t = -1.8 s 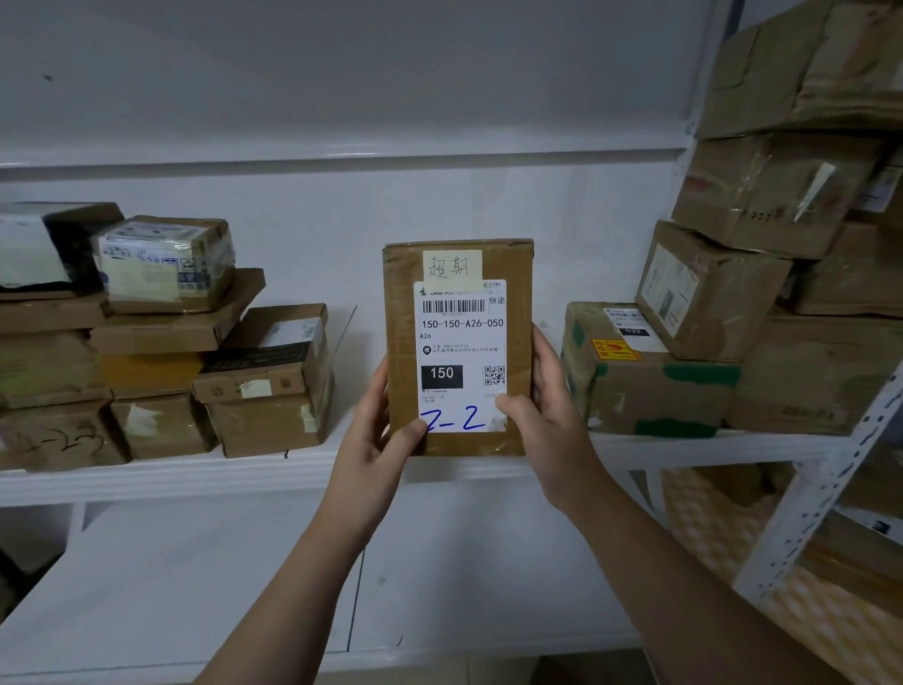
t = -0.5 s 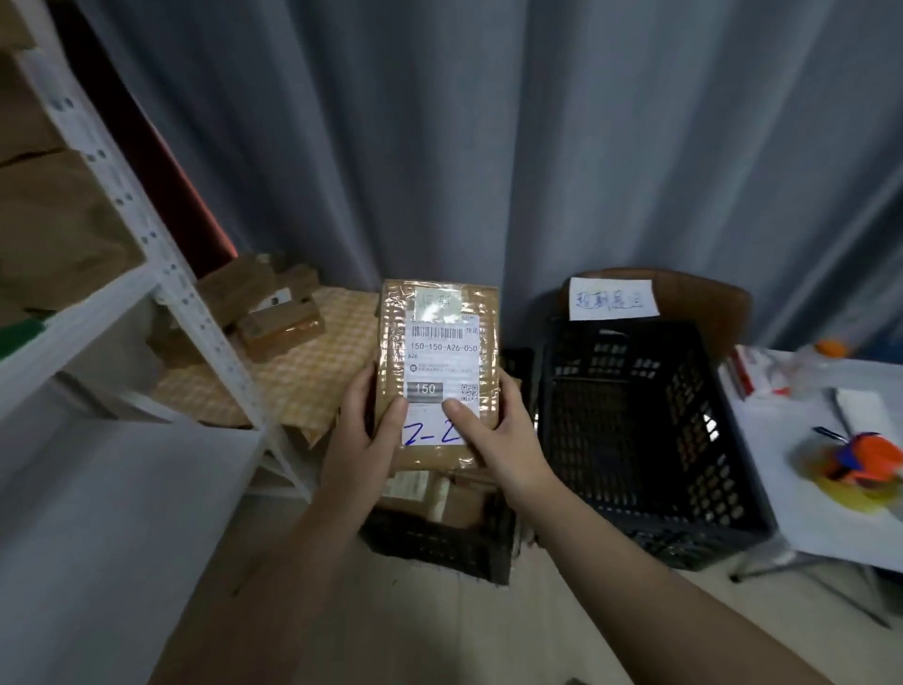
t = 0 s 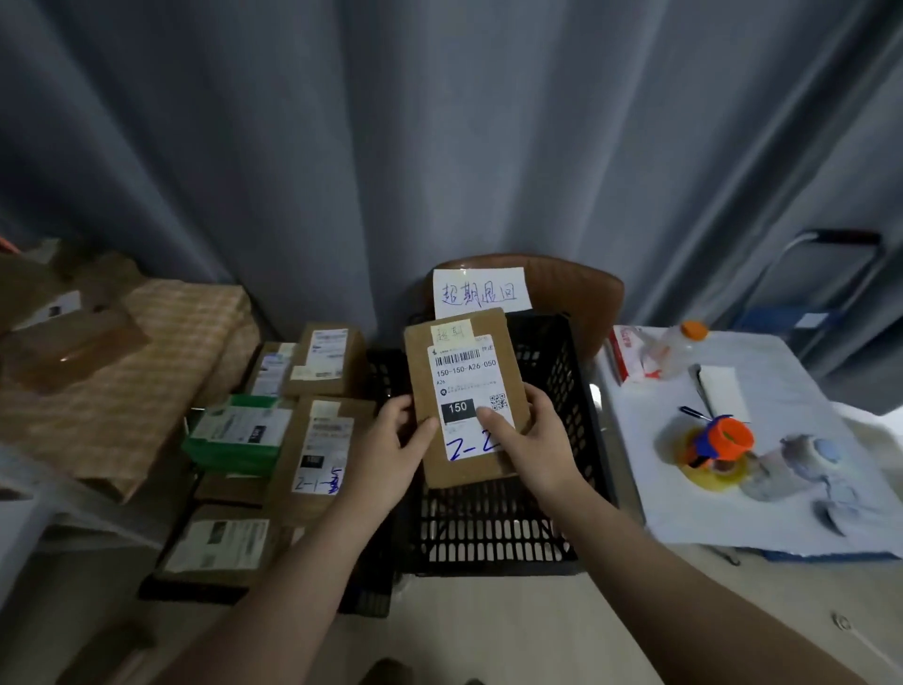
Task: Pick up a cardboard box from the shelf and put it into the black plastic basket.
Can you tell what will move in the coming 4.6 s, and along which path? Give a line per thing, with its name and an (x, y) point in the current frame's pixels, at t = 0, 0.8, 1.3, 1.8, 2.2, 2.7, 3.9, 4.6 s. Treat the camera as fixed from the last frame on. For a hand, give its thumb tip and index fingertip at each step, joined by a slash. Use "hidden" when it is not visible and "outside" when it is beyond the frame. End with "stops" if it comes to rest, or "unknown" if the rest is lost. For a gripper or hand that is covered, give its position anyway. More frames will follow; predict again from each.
cardboard box marked 2-2: (467, 398) (444, 362) (442, 367) (447, 372) (447, 372) (447, 372) hidden hidden
left hand: (434, 415)/(415, 389) (409, 382)/(409, 365) (417, 386)/(414, 364) (416, 392)/(413, 364) (410, 377)/(408, 351) (51, 469)/(53, 434) unknown
right hand: (480, 409)/(508, 382) (450, 385)/(468, 385) (453, 395)/(458, 376) (443, 408)/(458, 370) (448, 379)/(447, 354) (199, 402)/(190, 371) unknown

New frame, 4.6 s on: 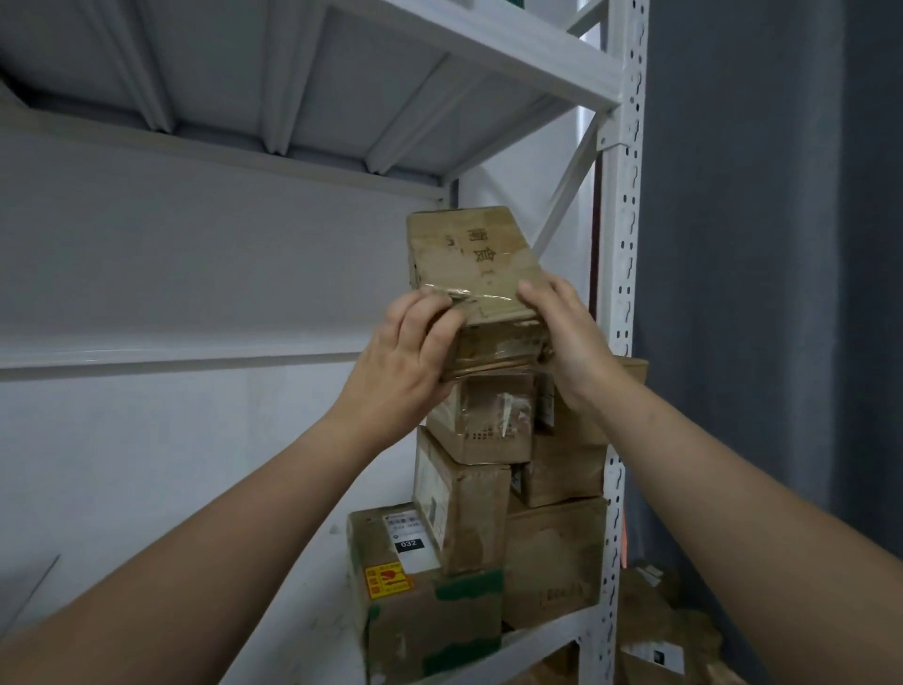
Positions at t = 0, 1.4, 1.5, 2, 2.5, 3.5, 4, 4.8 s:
yellow-taped cardboard box marked 2-1-8: (477, 290) (100, 339) (103, 354) (10, 521) outside outside outside outside
left hand: (461, 371)/(456, 305) (296, 355)/(207, 291) (320, 374)/(201, 289) (102, 499)/(24, 442) outside outside outside outside
right hand: (522, 278)/(520, 273) (308, 416)/(321, 333) (298, 434)/(305, 349) (244, 483)/(267, 431) outside/(36, 537) outside (96, 657)/(88, 666) (137, 628)/(146, 601)

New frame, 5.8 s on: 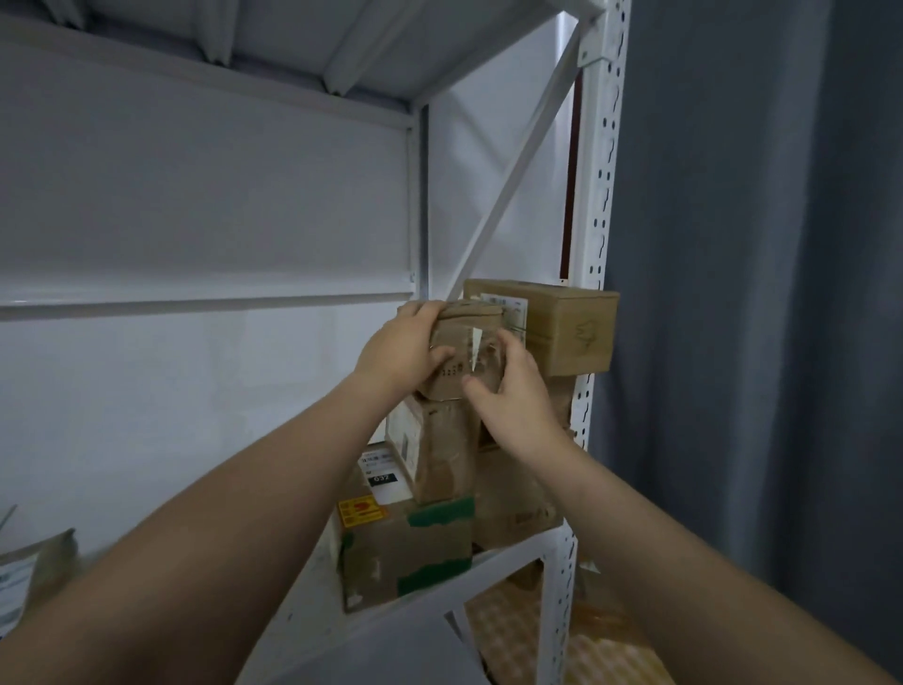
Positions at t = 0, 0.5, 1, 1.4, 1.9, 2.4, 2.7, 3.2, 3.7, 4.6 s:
cardboard box marked 4-3-11: (460, 350) (424, 306) (363, 300) (383, 308) (358, 314) (200, 398) (44, 453) outside outside outside
left hand: (456, 344)/(442, 293) (428, 334)/(411, 329) (334, 334)/(314, 324) (318, 323)/(307, 299) (320, 340)/(340, 326) (147, 440)/(174, 424) outside outside outside (258, 521)/(277, 488)
right hand: (458, 372)/(489, 322) (454, 347)/(465, 316) (426, 346)/(443, 302) (388, 353)/(446, 290) (403, 342)/(407, 297) (210, 497)/(250, 366) (5, 540)/(77, 427) outside outside (384, 466)/(414, 420)

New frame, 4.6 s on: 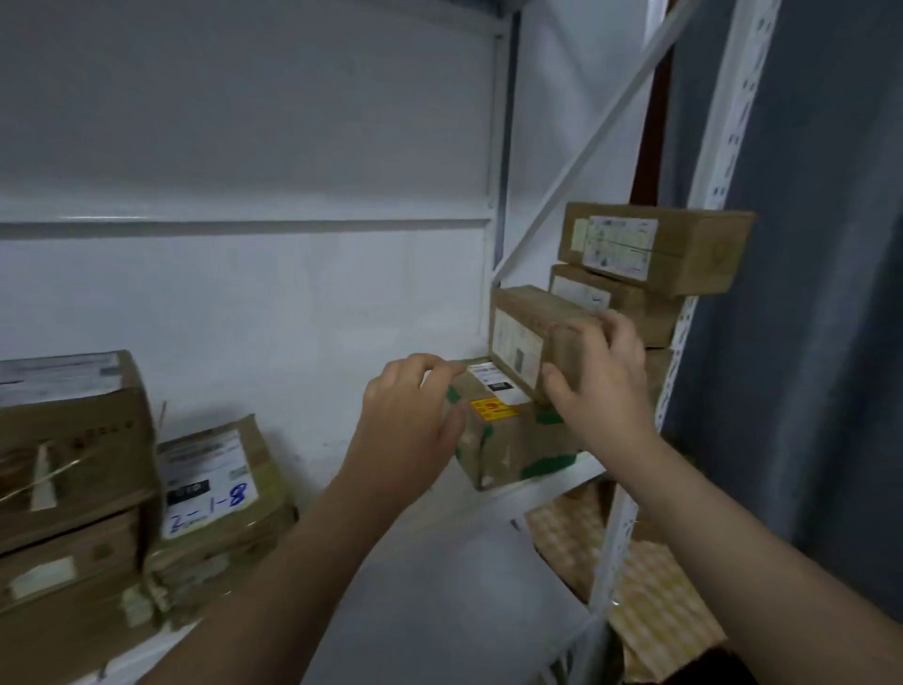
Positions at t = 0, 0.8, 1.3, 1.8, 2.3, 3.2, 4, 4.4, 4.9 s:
cardboard box marked 4-1-6 in red: (539, 339) (521, 283) (516, 296) (505, 300) (371, 406) (346, 482) stops
cardboard box with green tape and yellow sticker: (511, 427) (511, 427) (511, 427) (511, 427) (511, 427) (511, 427) (510, 407) (503, 397) (506, 391)
left hand: (459, 399)/(458, 377) (518, 340)/(494, 318) (516, 351)/(482, 300) (502, 361)/(467, 311) (353, 460)/(316, 451) (374, 479)/(361, 450) (496, 410)/(479, 406) (500, 452)/(466, 422) (491, 466)/(461, 424)
right hand: (546, 363)/(567, 325) (570, 313)/(594, 311) (575, 340)/(580, 296) (564, 346)/(569, 301) (413, 428)/(424, 371) (416, 445)/(413, 427) (572, 416)/(566, 403) (595, 420)/(589, 416) (592, 442)/(586, 406)

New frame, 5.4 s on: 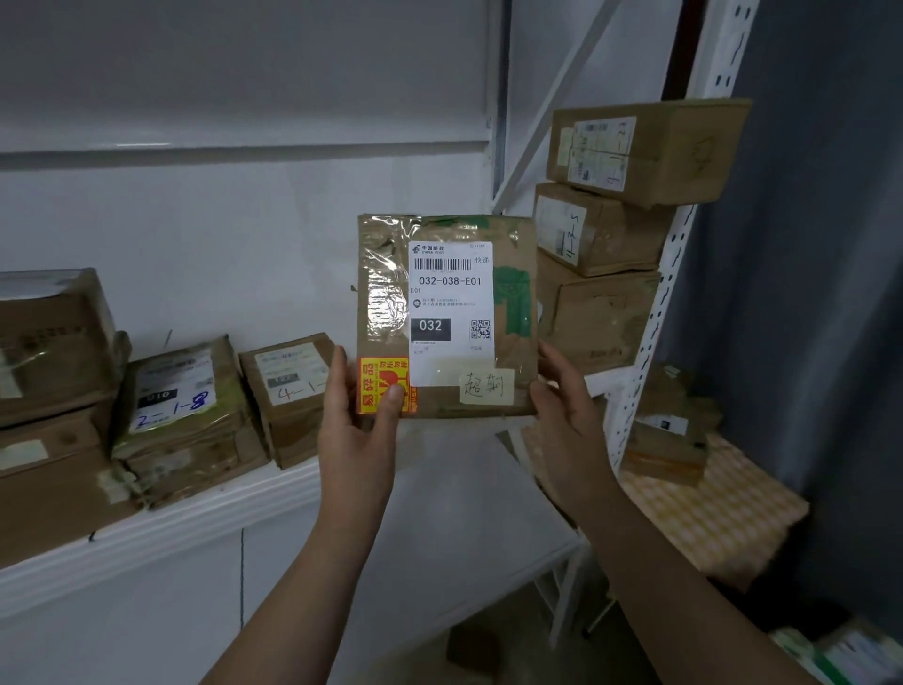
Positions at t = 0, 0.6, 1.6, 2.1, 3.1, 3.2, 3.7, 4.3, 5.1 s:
cardboard box with green tape and yellow sticker: (446, 315) (718, 515) hidden outside outside outside stops
left hand: (395, 386)/(344, 343) (605, 574)/(589, 507) outside outside outside outside outside outside (596, 262)/(592, 210)
right hand: (532, 379)/(530, 335) (848, 664)/(863, 621) unknown

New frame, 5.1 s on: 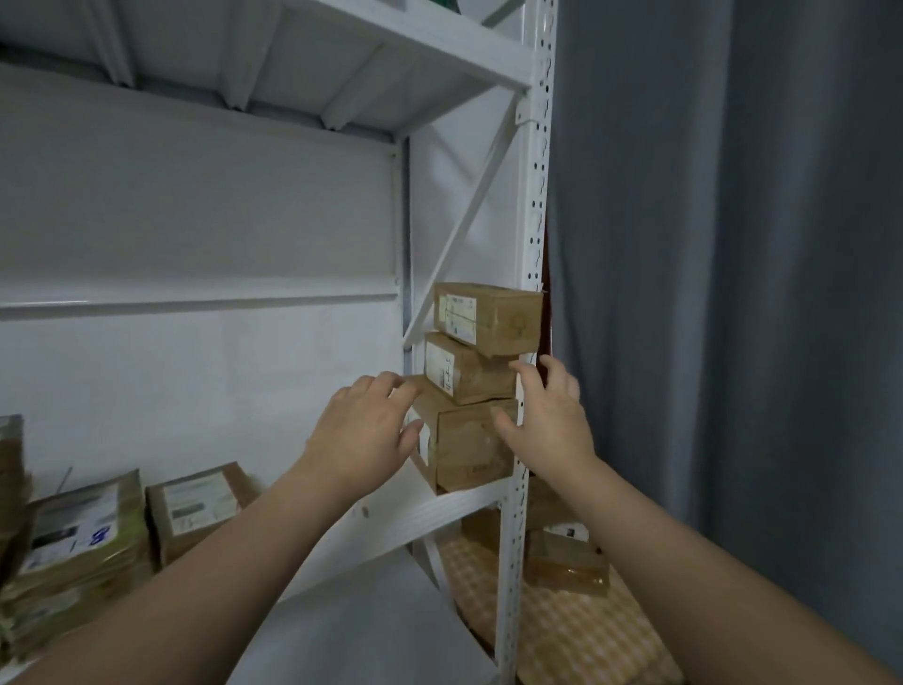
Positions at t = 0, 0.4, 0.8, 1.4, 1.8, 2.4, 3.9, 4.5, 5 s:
long cardboard box marked 4-1-22: (487, 316) (481, 315) (436, 286) (305, 304) (294, 312) (432, 290) outside outside outside
left hand: (423, 408)/(423, 374) (440, 353)/(441, 329) (427, 322)/(411, 305) (293, 344)/(265, 307) (277, 348)/(245, 315) (390, 327)/(382, 298) outside outside outside
right hand: (495, 402)/(513, 357) (476, 315)/(511, 275) (459, 300)/(488, 283) (317, 321)/(321, 305) (302, 325)/(306, 311) (430, 324)/(442, 308) outside outside outside

